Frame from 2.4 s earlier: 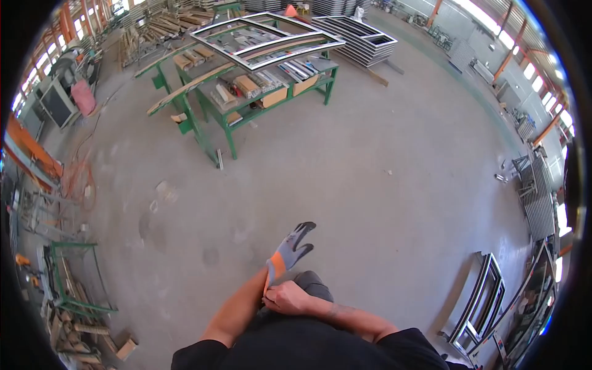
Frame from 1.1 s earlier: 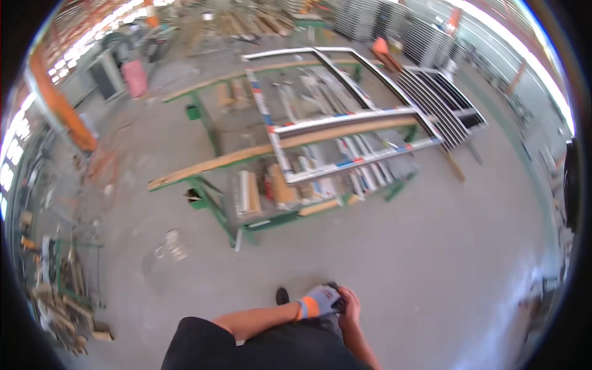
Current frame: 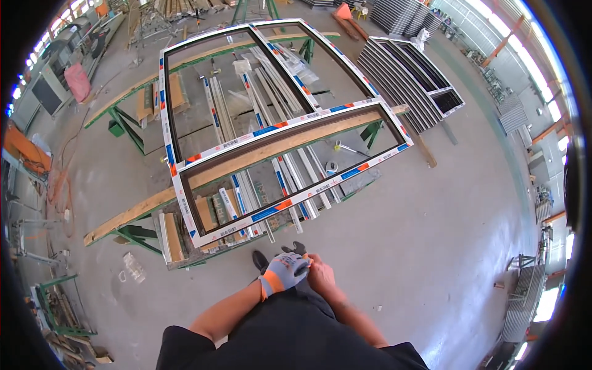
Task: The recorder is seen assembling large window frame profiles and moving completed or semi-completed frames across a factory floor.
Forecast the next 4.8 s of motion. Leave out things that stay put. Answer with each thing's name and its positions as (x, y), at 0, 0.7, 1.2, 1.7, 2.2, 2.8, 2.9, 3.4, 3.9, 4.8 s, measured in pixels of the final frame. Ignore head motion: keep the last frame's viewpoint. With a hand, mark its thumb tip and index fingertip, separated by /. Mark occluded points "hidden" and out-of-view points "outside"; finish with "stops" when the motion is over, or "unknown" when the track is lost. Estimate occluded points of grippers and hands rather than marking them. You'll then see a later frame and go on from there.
long white profile strip with blue and orange film: hidden hidden hidden hidden (321, 156) (321, 156) (315, 155) (312, 146) (335, 164) (387, 225)
left hand: (304, 269)/(301, 263) (380, 225)/(373, 224) (411, 200)/(406, 198) (411, 219)/(404, 218) (397, 229)/(390, 228) (302, 181)/(293, 175) (302, 180)/(293, 174) (304, 182)/(292, 177) (314, 182)/(303, 178) (308, 189)/(299, 182)
right hand: (306, 265)/(307, 262) (383, 181)/(375, 182) (393, 181)/(393, 183) (387, 179)/(375, 177) (393, 184)/(376, 184) (332, 183)/(334, 182) (328, 181)/(330, 184) (336, 181)/(336, 182) (376, 223)/(378, 227) (384, 282)/(385, 287)

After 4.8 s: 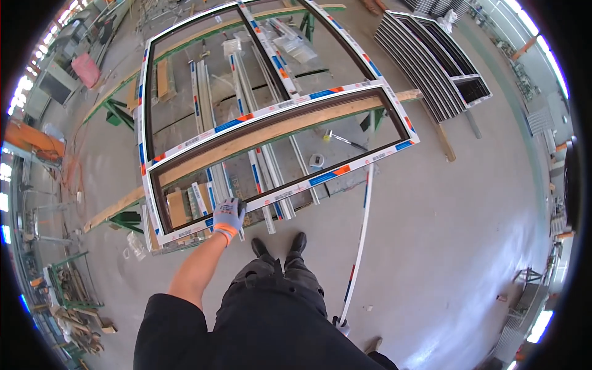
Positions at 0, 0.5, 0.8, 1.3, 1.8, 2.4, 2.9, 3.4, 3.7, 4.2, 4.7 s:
long white profile strip with blue and orange film: (360, 250) (401, 231) (320, 155) (277, 126) (262, 135) (256, 144) (261, 119) (285, 108) (290, 100) (284, 100) (279, 109)
left hand: (243, 209)/(236, 199) (228, 213)/(223, 203) (278, 223)/(268, 202) (209, 194)/(204, 179) (187, 173)/(185, 167) (192, 158)/(187, 147) (196, 127)/(191, 114) (204, 124)/(201, 115) (214, 108)/(215, 100) (238, 109)/(232, 91) (232, 114)/(219, 99)
right hand: (337, 317)/(337, 321) (321, 315)/(317, 322) (271, 253)/(268, 258) (273, 174)/(282, 161) (343, 77)/(339, 69) (351, 93)/(342, 75) (340, 83)/(331, 66) (340, 71)/(335, 63) (347, 70)/(347, 65) (340, 72)/(338, 67) (332, 76)/(329, 67)

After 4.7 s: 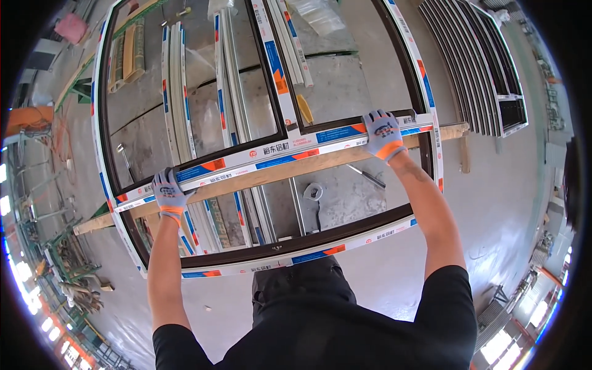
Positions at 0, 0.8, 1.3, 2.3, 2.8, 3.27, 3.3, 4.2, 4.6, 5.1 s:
long white profile strip with blue and orange film: (268, 165) (269, 169) (272, 163) (296, 170) (270, 183) (224, 327) (216, 333) (122, 346) (81, 317) (52, 288)
left hand: (195, 188)/(173, 168) (247, 181)/(230, 154) (248, 176)/(230, 151) (264, 178)/(256, 159) (244, 195)/(235, 175) (228, 342)/(220, 335) (224, 350)/(215, 344) (139, 356)/(135, 353) (98, 332)/(96, 330) (61, 299)/(60, 297)
right hand: (367, 141)/(367, 121) (366, 145)/(366, 125) (345, 145)/(344, 128) (317, 165)/(311, 163) (302, 177)/(301, 171) (307, 331)/(305, 318) (295, 340)/(294, 328) (118, 349)/(120, 346) (79, 320)/(80, 317) (49, 287)/(50, 286)

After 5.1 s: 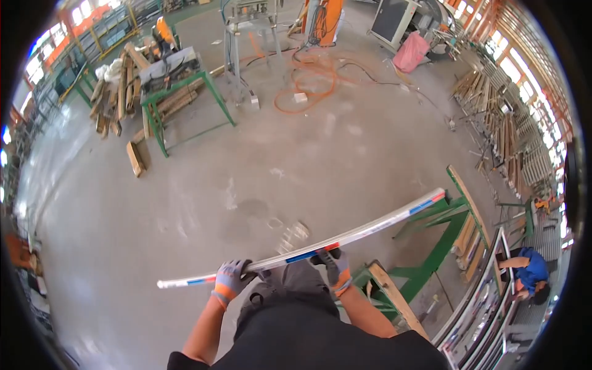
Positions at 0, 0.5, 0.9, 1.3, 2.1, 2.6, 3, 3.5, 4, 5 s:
long white profile strip with blue and orange film: (305, 253) (298, 82) (275, 33) (265, 14) outside outside outside outside outside (282, 20)
left hand: (256, 276)/(251, 264) (266, 94)/(263, 91) (255, 43)/(252, 43) (253, 16)/(251, 17) (231, 2)/(229, 1) outside outside outside outside (275, 18)/(271, 20)
right hand: (320, 251)/(317, 253) (311, 76)/(309, 80) (282, 28)/(281, 32) (280, 11)/(279, 13) outside outside outside outside (263, 10)/(264, 15) (327, 41)/(326, 42)

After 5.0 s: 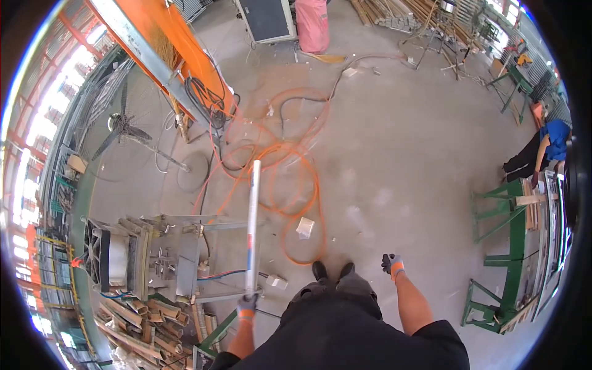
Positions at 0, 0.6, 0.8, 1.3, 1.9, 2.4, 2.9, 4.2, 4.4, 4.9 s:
long white profile strip with blue and orange film: (251, 273) (281, 185) (296, 150) (276, 96) (263, 42) (249, 42) (229, 33) (221, 25) (226, 22) (241, 22)
white plug-in charger with short lead: hidden hidden hidden hidden hidden hidden (141, 15) (140, 13) (140, 15) (158, 5)
left hand: (247, 294)/(243, 299) (282, 198)/(279, 201) (300, 157)/(297, 163) (279, 95)/(276, 104) (268, 41)/(268, 47) (252, 40)/(252, 44) (231, 31)/(233, 32) (214, 29)/(216, 29) (220, 25)/(223, 24) (245, 18)/(247, 17)
right hand: (381, 255)/(381, 259) (398, 226)/(399, 231) (405, 156)/(404, 159) (350, 63)/(350, 66) (335, 30)/(334, 31) (271, 10)/(273, 10) (249, 18)/(250, 18) (148, 5)/(147, 7) (147, 7)/(147, 8) outside/(162, 1)

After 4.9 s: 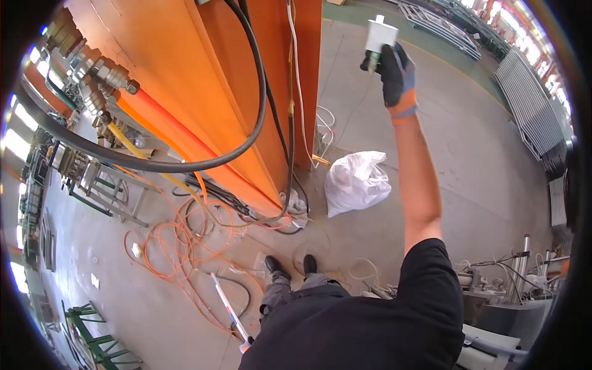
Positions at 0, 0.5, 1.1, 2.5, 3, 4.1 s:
long white profile strip with blue and orange film: (239, 326) (209, 343) outside (64, 340) (50, 320) (29, 276)
white plug-in charger with short lead: (381, 37) (330, 243) (164, 365) (70, 347) (58, 327) (33, 282)
left hand: (249, 338)/(250, 342) (214, 342)/(215, 343) outside (66, 344)/(69, 343) (51, 324)/(54, 323) (30, 280)/(32, 280)
right hand: (384, 45)/(374, 42) (308, 282)/(290, 262) outside/(156, 369) (68, 336)/(69, 336) (55, 324)/(56, 323) (33, 280)/(33, 280)

